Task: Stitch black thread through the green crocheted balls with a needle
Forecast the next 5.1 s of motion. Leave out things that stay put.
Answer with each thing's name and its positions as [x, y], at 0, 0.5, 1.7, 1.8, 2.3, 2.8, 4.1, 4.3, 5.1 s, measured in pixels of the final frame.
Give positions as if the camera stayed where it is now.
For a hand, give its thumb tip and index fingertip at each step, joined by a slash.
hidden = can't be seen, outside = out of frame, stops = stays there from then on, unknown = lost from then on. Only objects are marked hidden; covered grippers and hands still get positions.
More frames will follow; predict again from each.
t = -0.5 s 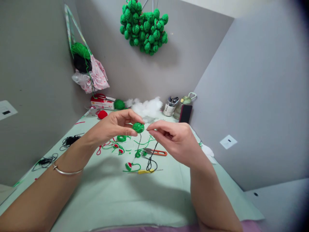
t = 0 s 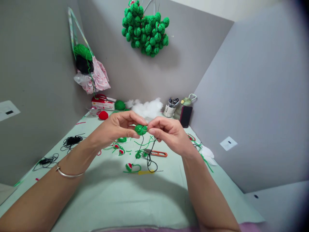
green crocheted ball: [141, 130] [142, 132] [145, 127] [145, 125] [140, 121] [115, 102] [141, 126] [130, 116] [135, 118]
metal sewing needle: [147, 130] [148, 132] [148, 128] [149, 127] [148, 120] [124, 100] [150, 121] [216, 108] [148, 121]
black thread: [151, 161] [149, 161] [145, 158] [145, 157] [144, 152] [145, 124] [153, 137] [158, 122] [138, 136]
left hand: [142, 137]/[144, 125] [142, 138]/[144, 128] [148, 130]/[149, 124] [148, 128]/[148, 123] [145, 122]/[144, 118] [114, 89]/[124, 103] [146, 131]/[152, 124] [134, 119]/[139, 114] [141, 122]/[147, 115]
right hand: [148, 130]/[149, 134] [153, 132]/[149, 134] [150, 126]/[151, 128] [152, 126]/[149, 127] [156, 120]/[154, 123] [151, 127]/[146, 121] [158, 122]/[152, 126] [214, 107]/[208, 113] [150, 116]/[151, 120]

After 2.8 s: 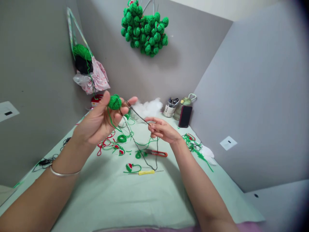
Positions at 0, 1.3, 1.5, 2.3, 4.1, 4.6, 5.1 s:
green crocheted ball: [115, 102] [141, 126] [129, 116] [135, 118] hidden [150, 191] [154, 165]
metal sewing needle: [123, 100] [150, 121] [216, 108] [147, 121] hidden [237, 97] [256, 100]
black thread: [145, 124] [153, 137] [158, 122] [138, 136] hidden [202, 141] [207, 131]
left hand: [113, 89]/[124, 103] [146, 130]/[152, 124] [134, 119]/[139, 114] [140, 122]/[147, 114] [135, 117]/[141, 117] [174, 193]/[181, 189] [162, 159]/[156, 168]
right hand: [150, 126]/[145, 121] [158, 122]/[152, 126] [214, 106]/[208, 112] [150, 116]/[151, 120] unknown

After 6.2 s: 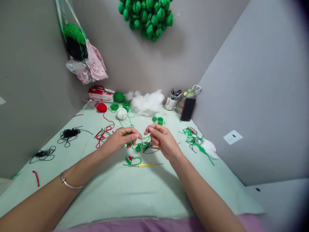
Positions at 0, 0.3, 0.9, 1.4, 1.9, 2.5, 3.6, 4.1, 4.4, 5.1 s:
green crocheted ball: [129, 139] [126, 138] [142, 146] [143, 142] [137, 137] [135, 136] [133, 134] [135, 137] [136, 137] [137, 139]
black thread: [151, 148] [144, 150] [151, 149] [152, 147] [150, 149] [149, 150] [147, 144] [144, 146] [143, 146] [172, 147]
left hand: [141, 135]/[140, 141] [138, 139]/[137, 136] [137, 138]/[139, 133] [141, 148]/[142, 140] [138, 141]/[137, 134] [137, 138]/[134, 134] [132, 134]/[134, 129] [136, 138]/[136, 133] [136, 139]/[136, 134] [137, 140]/[136, 137]
right hand: [148, 128]/[147, 132] [141, 138]/[142, 145] [152, 133]/[151, 140] [153, 131]/[151, 136] [149, 134]/[145, 139] [144, 138]/[142, 142] [151, 133]/[144, 134] [142, 141]/[141, 144] stops

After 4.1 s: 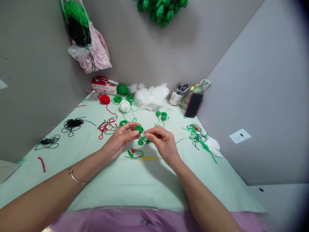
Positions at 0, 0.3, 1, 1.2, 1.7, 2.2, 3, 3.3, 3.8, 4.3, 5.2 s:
green crocheted ball: [139, 130] [140, 130] [140, 132] [141, 133] [139, 132] [138, 131] [139, 133] [137, 132] [123, 118] [136, 129] [133, 127]
metal sewing needle: [144, 133] [144, 134] [143, 136] hidden hidden hidden hidden [161, 120] hidden hidden hidden
black thread: [148, 139] [147, 139] [177, 142] [177, 142] [176, 142] [176, 143] [177, 143] [154, 133] [161, 122] [143, 137] [168, 134]
left hand: [140, 131]/[140, 126] [140, 132]/[140, 127] [141, 133]/[139, 130] [142, 134]/[139, 131] [142, 134]/[138, 129] [141, 134]/[138, 128] [142, 136]/[141, 129] [142, 136]/[141, 130] [128, 122]/[128, 115] [139, 134]/[139, 126] [135, 129]/[137, 124]
right hand: [145, 134]/[145, 137] [145, 135]/[144, 138] [143, 134]/[146, 138] [143, 134]/[147, 138] [144, 136]/[144, 138] [140, 136]/[143, 138] [144, 134]/[143, 135] [162, 123]/[162, 124] [199, 114]/[204, 121] [149, 127]/[144, 133] [199, 115]/[194, 117]

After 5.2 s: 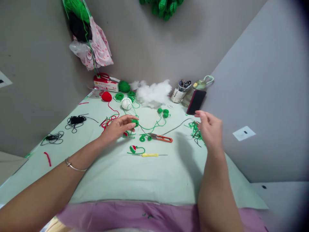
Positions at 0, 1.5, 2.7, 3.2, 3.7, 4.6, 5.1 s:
green crocheted ball: [135, 123] [139, 126] [140, 129] [140, 129] [140, 130] [138, 129] [141, 132]
black thread: [169, 131] [157, 142] [174, 135] [173, 135] [173, 134] [177, 124] [146, 143]
left hand: [136, 125]/[138, 121] [138, 125]/[143, 121] [142, 133]/[140, 126] [142, 134]/[139, 126] [143, 136]/[140, 128] [141, 133]/[141, 127] [143, 135]/[144, 129]
right hand: [201, 111]/[195, 113] [157, 127]/[153, 128] [146, 135]/[145, 138] [142, 133]/[145, 138] [143, 136]/[146, 137] [223, 110]/[225, 118] [145, 135]/[144, 134]

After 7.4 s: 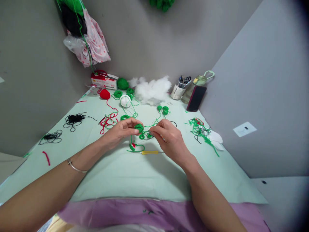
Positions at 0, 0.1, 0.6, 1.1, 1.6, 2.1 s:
metal sewing needle: [161, 137] [161, 138] [147, 132] [147, 131] [145, 135] [142, 129]
right hand: [155, 130]/[150, 134] [155, 130]/[150, 135] [152, 132]/[145, 132] [148, 132]/[148, 133] [146, 131]/[147, 131] [147, 133]/[143, 136]

